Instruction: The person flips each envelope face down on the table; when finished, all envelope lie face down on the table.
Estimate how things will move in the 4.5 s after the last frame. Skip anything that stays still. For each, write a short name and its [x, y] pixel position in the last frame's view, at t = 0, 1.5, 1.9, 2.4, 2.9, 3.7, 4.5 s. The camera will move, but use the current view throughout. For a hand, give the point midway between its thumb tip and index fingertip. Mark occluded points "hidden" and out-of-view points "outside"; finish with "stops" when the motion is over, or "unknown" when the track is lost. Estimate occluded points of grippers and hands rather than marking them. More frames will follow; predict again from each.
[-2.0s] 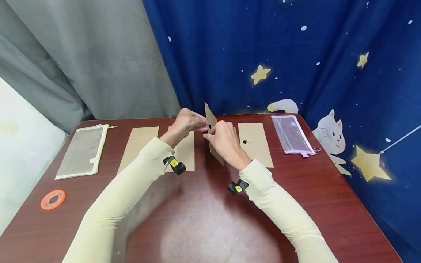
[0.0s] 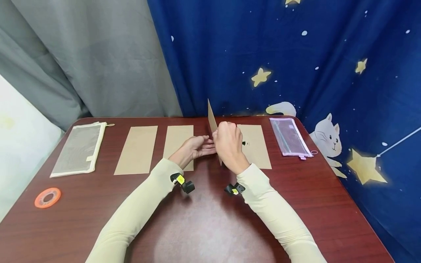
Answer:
brown paper envelope with black heart: [214, 130] [218, 131] [219, 136] [218, 144] stops
left hand: [207, 139] [200, 138] [201, 139] [200, 145] [200, 148] [199, 147] [213, 138]
right hand: [215, 134] [227, 127] [230, 134] [229, 142] [227, 145] [232, 143] [246, 135]

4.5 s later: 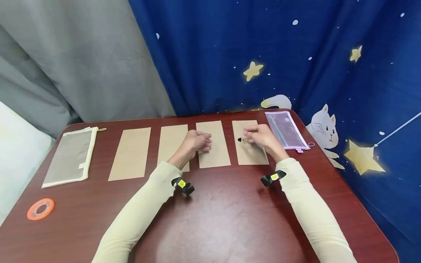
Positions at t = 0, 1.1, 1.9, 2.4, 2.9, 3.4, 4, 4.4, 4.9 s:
brown paper envelope with black heart: [250, 142] [250, 142] [249, 141] [248, 138] [246, 136] [246, 136] [244, 137] [240, 134] [239, 130]
left hand: [207, 137] [229, 131] [228, 131] [227, 132] [225, 131] [227, 126] [227, 125] [227, 123] [227, 121]
right hand: [241, 132] [264, 134] [260, 136] [257, 137] [256, 135] [253, 137] [252, 137] [234, 136] [240, 135]

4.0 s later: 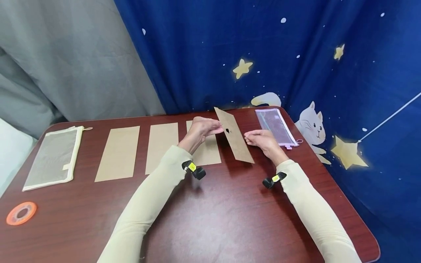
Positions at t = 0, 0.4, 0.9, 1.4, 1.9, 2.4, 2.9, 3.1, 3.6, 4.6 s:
brown paper envelope with black heart: [234, 135] [229, 132] [228, 129] [230, 123] [229, 123] [232, 123] [235, 123] [236, 125] [237, 128] [236, 134]
left hand: [217, 124] [216, 121] [217, 119] [214, 119] [221, 130] [220, 133] [218, 129] [217, 129] [220, 131] [220, 137]
right hand: [242, 135] [223, 134] [229, 133] [231, 129] [232, 128] [238, 118] [244, 118] [246, 121] [248, 126] [245, 133]

